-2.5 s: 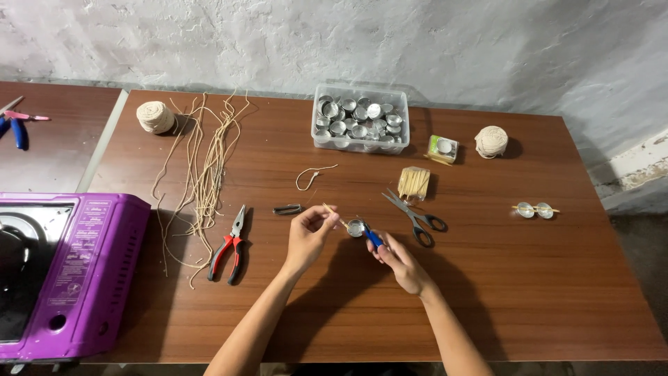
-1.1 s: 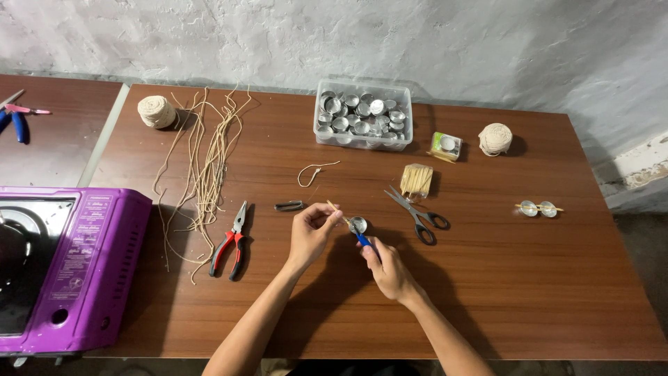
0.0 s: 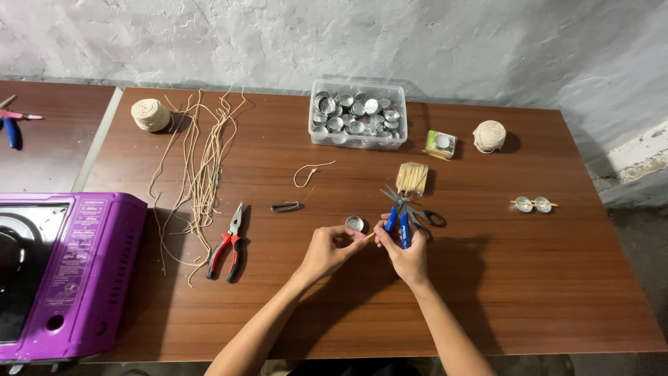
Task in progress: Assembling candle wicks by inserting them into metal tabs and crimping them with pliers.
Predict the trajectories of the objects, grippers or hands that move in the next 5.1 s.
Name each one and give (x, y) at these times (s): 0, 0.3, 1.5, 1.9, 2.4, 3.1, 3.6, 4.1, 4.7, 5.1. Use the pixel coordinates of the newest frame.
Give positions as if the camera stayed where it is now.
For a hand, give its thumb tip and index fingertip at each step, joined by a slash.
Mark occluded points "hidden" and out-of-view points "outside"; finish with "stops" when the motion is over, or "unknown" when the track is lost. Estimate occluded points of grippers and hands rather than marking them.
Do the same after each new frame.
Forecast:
blue-handled wire cutters: (400, 220) (385, 227) (362, 238) (364, 237) (364, 237) (366, 235) (366, 235) (368, 236) (404, 224) (386, 231)
thin wooden stick: (364, 238) (354, 221) (348, 218) (352, 220) (350, 219) (351, 220) (352, 221) (353, 221) (326, 232) (330, 245)
left hand: (365, 242)/(364, 236) (355, 224)/(357, 223) (352, 221)/(354, 221) (357, 224)/(359, 225) (356, 223)/(358, 224) (358, 227)/(359, 224) (361, 225)/(363, 223) (361, 228)/(363, 226) (322, 239)/(313, 232) (327, 251)/(322, 246)
right hand: (378, 230)/(383, 217) (394, 230)/(374, 221) (357, 246)/(358, 230) (358, 245)/(362, 228) (357, 246)/(364, 226) (359, 243)/(367, 225) (361, 244)/(368, 224) (364, 243)/(371, 224) (413, 224)/(392, 210) (390, 227)/(380, 216)

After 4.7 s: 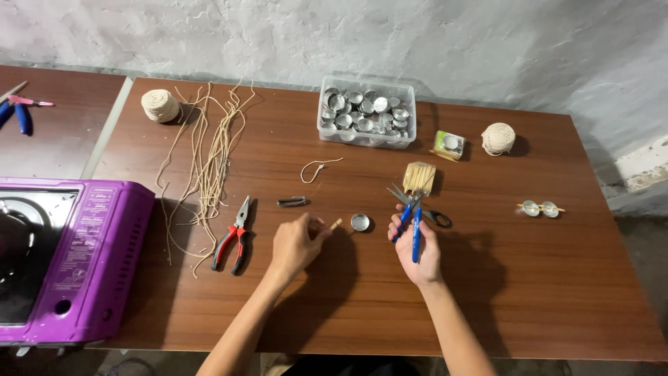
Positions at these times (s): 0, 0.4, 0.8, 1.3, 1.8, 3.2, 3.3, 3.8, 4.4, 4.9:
blue-handled wire cutters: (411, 221) (394, 228) (385, 229) (336, 246) (279, 246) (285, 246) stops
red and black needle-nose pliers: (237, 232) (237, 232) (237, 232) (237, 232) (237, 232) (335, 227) (349, 222) (365, 210) (405, 204) (405, 213)
thin wooden stick: (333, 227) (336, 240) (336, 242) (335, 244) (334, 242) (349, 229) (360, 227) (375, 213) (368, 209) (348, 190)
left hand: (329, 234)/(319, 226) (333, 246)/(328, 241) (331, 244)/(328, 242) (328, 260)/(328, 251) (274, 252)/(267, 247) (348, 236)/(346, 219) (358, 227)/(356, 219) (369, 205)/(369, 207) (362, 200)/(365, 202) (340, 187)/(340, 186)
right hand: (421, 221)/(400, 207) (397, 224)/(387, 213) (391, 229)/(383, 217) (336, 259)/(338, 247) (340, 245)/(343, 239) (356, 233)/(363, 216) (362, 228)/(373, 214) (366, 237)/(364, 201) (401, 211)/(401, 217) (390, 219)/(397, 230)

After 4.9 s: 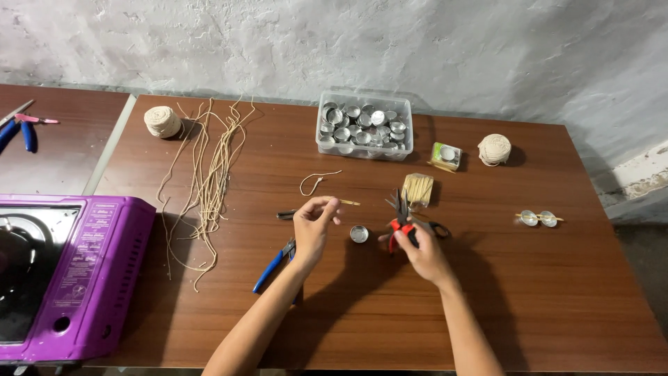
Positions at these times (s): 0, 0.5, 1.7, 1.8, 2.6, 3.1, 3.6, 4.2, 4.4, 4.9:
red and black needle-nose pliers: (402, 226) (373, 241) stops
left hand: (337, 200)/(337, 200) (344, 209)/(343, 213) (347, 212)/(345, 217) stops
right hand: (387, 232)/(394, 242) (362, 250)/(366, 251) (367, 247)/(370, 245) (365, 247)/(367, 243) (363, 249)/(365, 251) stops

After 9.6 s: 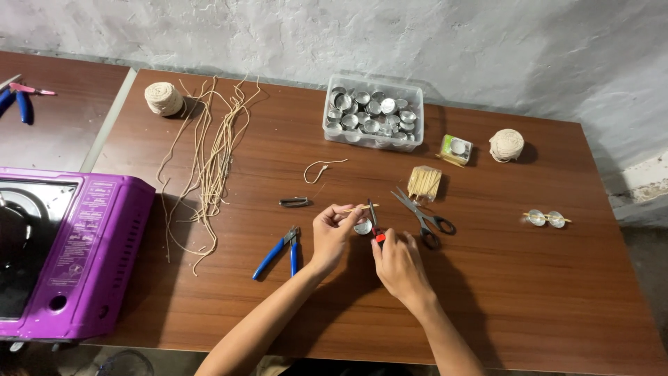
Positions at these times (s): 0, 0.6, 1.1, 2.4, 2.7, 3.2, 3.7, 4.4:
red and black needle-nose pliers: (379, 236) (401, 224) (407, 223) (243, 237) (240, 242) stops
thin wooden stick: (361, 207) (347, 198) (336, 215) (330, 214) (330, 214) (330, 214) (330, 214) (337, 215)
left hand: (361, 209)/(357, 206) (348, 200)/(343, 194) (336, 220)/(333, 213) (225, 256)/(222, 256) (228, 259)/(223, 261) (275, 257)/(269, 247) (273, 251)/(263, 246) (333, 218)/(330, 209)
right hand: (369, 243)/(381, 243) (393, 229)/(395, 231) (404, 225)/(397, 231) (361, 266)/(366, 262) (382, 267)/(387, 268) (423, 246)/(434, 231) (420, 243)/(435, 228) (430, 238)/(438, 229)

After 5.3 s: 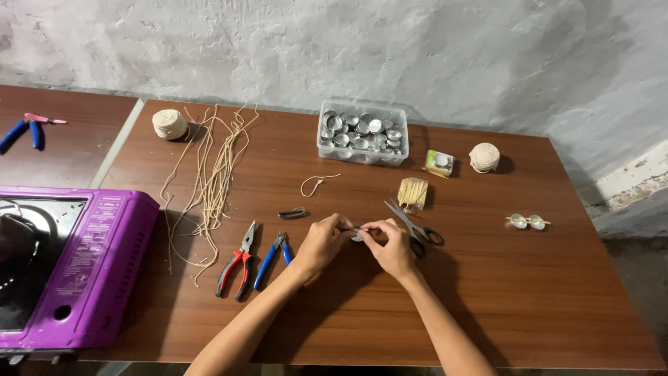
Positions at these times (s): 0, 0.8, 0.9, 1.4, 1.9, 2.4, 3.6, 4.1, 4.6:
thin wooden stick: (353, 229) (340, 238) (333, 237) (325, 238) stops
black-handled scissors: (411, 226) (411, 226) (411, 226) (411, 225) (411, 225) (384, 206) (370, 203) (372, 207) (372, 209)
short looped wick string: (315, 183) (315, 183) (315, 183) (317, 182) (322, 174) (351, 173) (352, 179) (356, 182) (355, 184)
left hand: (352, 236)/(349, 227) (338, 240)/(330, 225) (332, 242)/(325, 229) (318, 176)/(316, 172) (326, 166)/(324, 161) (355, 170)/(353, 170) (357, 176)/(347, 165) (360, 183)/(351, 171) (363, 182)/(351, 172)
right hand: (362, 234)/(362, 231) (370, 234)/(373, 228) (384, 229)/(387, 225) (421, 247)/(425, 227) (415, 249)/(413, 229) (382, 223)/(376, 212) (359, 216)/(359, 210) (361, 218)/(361, 217) (364, 222)/(366, 223)

